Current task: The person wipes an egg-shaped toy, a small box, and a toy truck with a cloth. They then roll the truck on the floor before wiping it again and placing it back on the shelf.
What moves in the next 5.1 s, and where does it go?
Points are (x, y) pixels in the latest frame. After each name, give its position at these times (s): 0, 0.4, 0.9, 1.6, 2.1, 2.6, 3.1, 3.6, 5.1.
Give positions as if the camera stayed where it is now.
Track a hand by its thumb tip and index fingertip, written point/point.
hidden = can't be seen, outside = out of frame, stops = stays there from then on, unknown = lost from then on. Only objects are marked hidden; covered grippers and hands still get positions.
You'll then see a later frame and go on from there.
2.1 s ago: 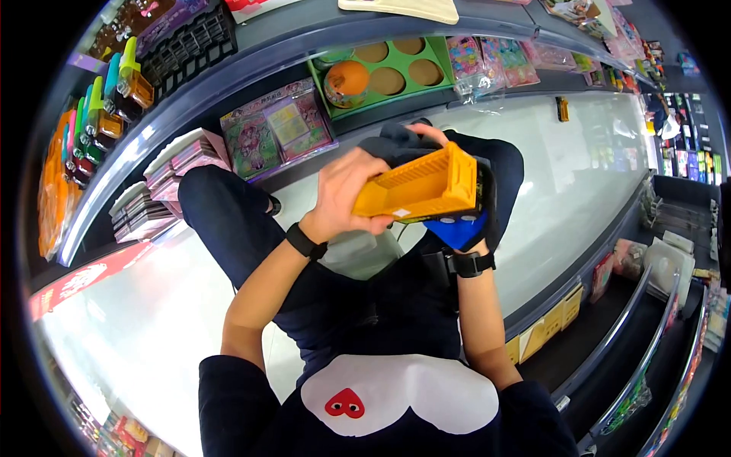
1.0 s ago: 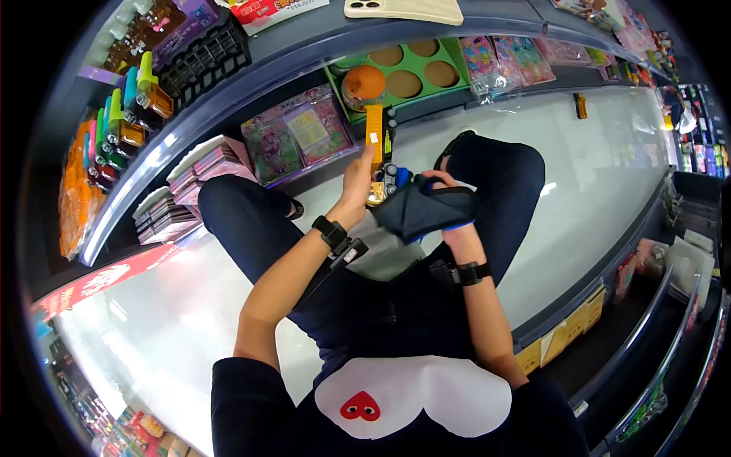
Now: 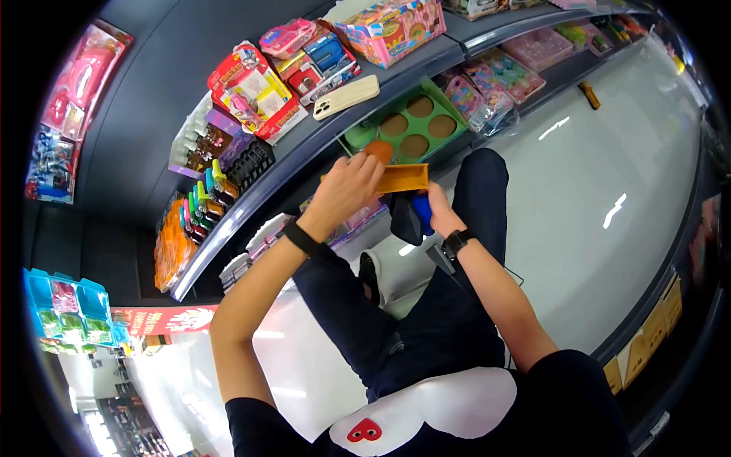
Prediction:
yellow toy dump truck: (397, 178) (418, 151) (321, 204) (320, 214) stops
yellow toy dump truck: (589, 95) (589, 95) (589, 95) (589, 95) (589, 95) (589, 95) (589, 95) (589, 95) (625, 112)
blue and dark gray cloth: (411, 216) (479, 215) (569, 278) (560, 245) (562, 193) (570, 192) (556, 127) (535, 145) hidden
left hand: (377, 192)/(374, 168) (396, 167)/(394, 143) (329, 204)/(316, 216) (429, 157)/(429, 142) (572, 182)/(571, 182) (575, 187)/(568, 185) (554, 131)/(555, 124) (548, 156)/(539, 146) (680, 173)/(673, 175)
right hand: (419, 186)/(416, 189) (507, 196)/(486, 175) (604, 286)/(594, 256) (596, 236)/(590, 222) (575, 197)/(567, 197) (579, 197)/(570, 200) (631, 283)/(628, 283) (668, 326)/(659, 339) (635, 112)/(633, 110)

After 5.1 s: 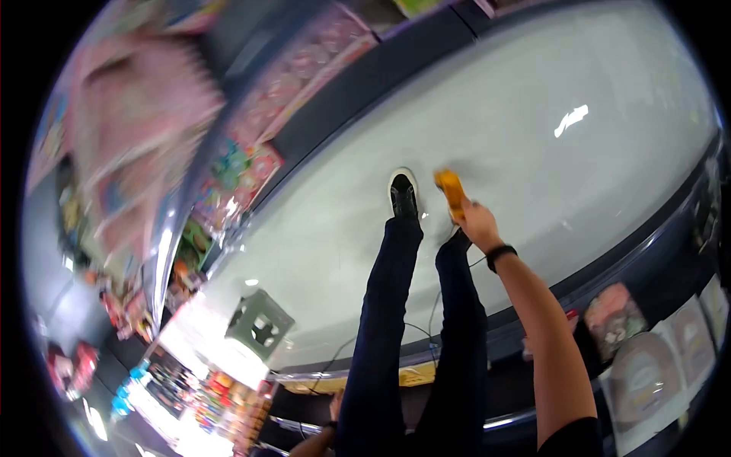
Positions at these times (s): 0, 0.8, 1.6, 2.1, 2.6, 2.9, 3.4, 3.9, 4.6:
yellow toy dump truck: (451, 192) (431, 448) (223, 375) (247, 354) (274, 346) (266, 346) (252, 365) (283, 321) (300, 300)
blue and dark gray cloth: hidden (224, 411) (177, 383) (228, 335) (267, 336) (253, 339) (241, 339) (242, 338) (251, 336)
left hand: (357, 397)/(350, 390) (232, 417)/(223, 410) (176, 386)/(170, 374) (224, 338)/(222, 325) (263, 337)/(267, 328) (250, 342)/(250, 332) (238, 341)/(238, 332) (239, 339)/(242, 329) (250, 338)/(253, 327)
right hand: (457, 218)/(463, 204) (416, 452)/(433, 448) (222, 387)/(231, 381) (247, 365)/(249, 363) (274, 354)/(277, 352) (267, 350)/(272, 350) (258, 370)/(260, 368) (278, 320)/(288, 320) (290, 304)/(298, 302)

